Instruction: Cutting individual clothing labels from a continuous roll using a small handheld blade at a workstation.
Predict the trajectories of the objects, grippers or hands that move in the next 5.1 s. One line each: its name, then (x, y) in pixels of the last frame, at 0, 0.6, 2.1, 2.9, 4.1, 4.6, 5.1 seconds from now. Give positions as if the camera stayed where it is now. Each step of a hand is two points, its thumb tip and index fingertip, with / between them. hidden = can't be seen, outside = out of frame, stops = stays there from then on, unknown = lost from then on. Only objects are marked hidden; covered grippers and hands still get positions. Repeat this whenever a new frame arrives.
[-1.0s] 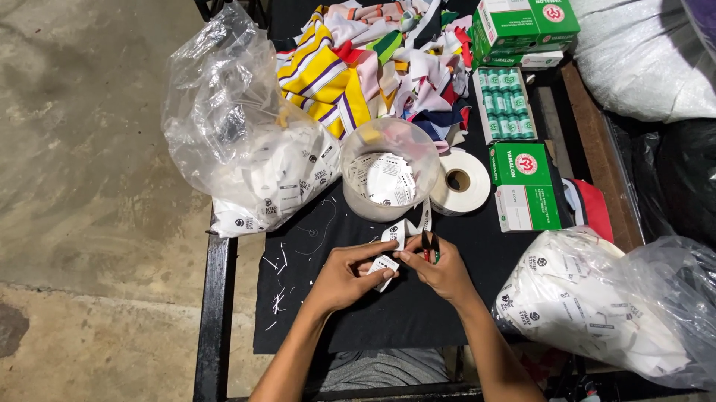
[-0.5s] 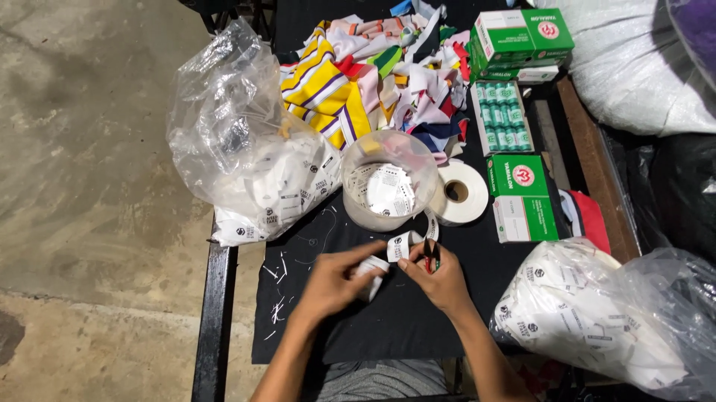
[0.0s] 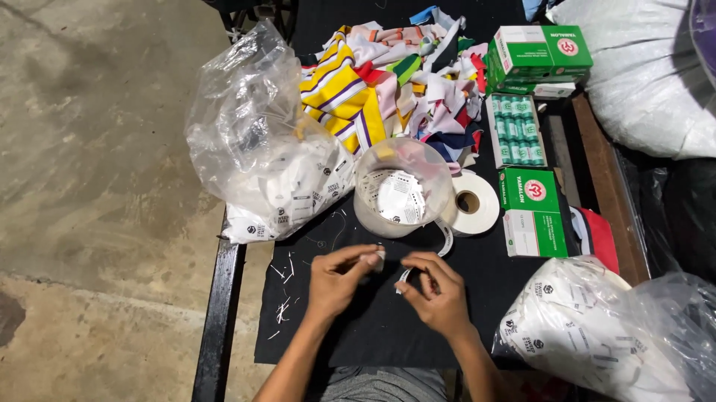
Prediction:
white label strip unwinding from its roll: (412, 269) (441, 249) (441, 249) (441, 248) (442, 247) (416, 256) (410, 255)
left hand: (378, 259)/(379, 248) (368, 254)/(373, 249) (400, 190)/(409, 184) (407, 211)/(416, 199) (406, 173)/(408, 176) (420, 195)/(430, 183) (395, 266)/(397, 269)
right hand: (398, 283)/(402, 264) (396, 281)/(397, 277) (399, 278)/(395, 268) (398, 277)/(394, 269) (406, 272)/(401, 266) (412, 266)/(408, 253) (405, 274)/(404, 278)

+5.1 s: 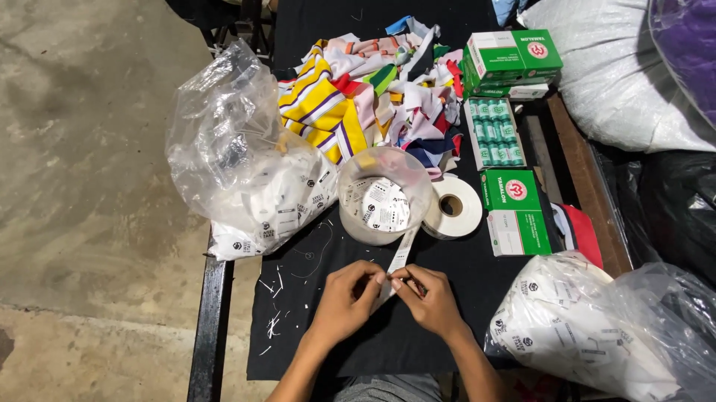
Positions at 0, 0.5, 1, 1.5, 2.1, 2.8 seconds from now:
small red thread snips: (416, 287) (418, 290) (439, 275) (465, 256) (426, 279) (412, 287)
white label strip unwinding from its roll: (397, 262) (400, 266) (392, 275) (391, 282) (372, 286) (370, 282)
left hand: (382, 275)/(384, 278) (392, 274)/(397, 268) (387, 281)/(389, 281) (387, 307)/(387, 308) (382, 297)/(380, 290) (375, 301)/(383, 265)
right hand: (394, 282)/(393, 286) (395, 287)/(392, 291) (418, 267)/(406, 267) (446, 249)/(446, 238) (405, 275)/(401, 278) (390, 296)/(387, 293)

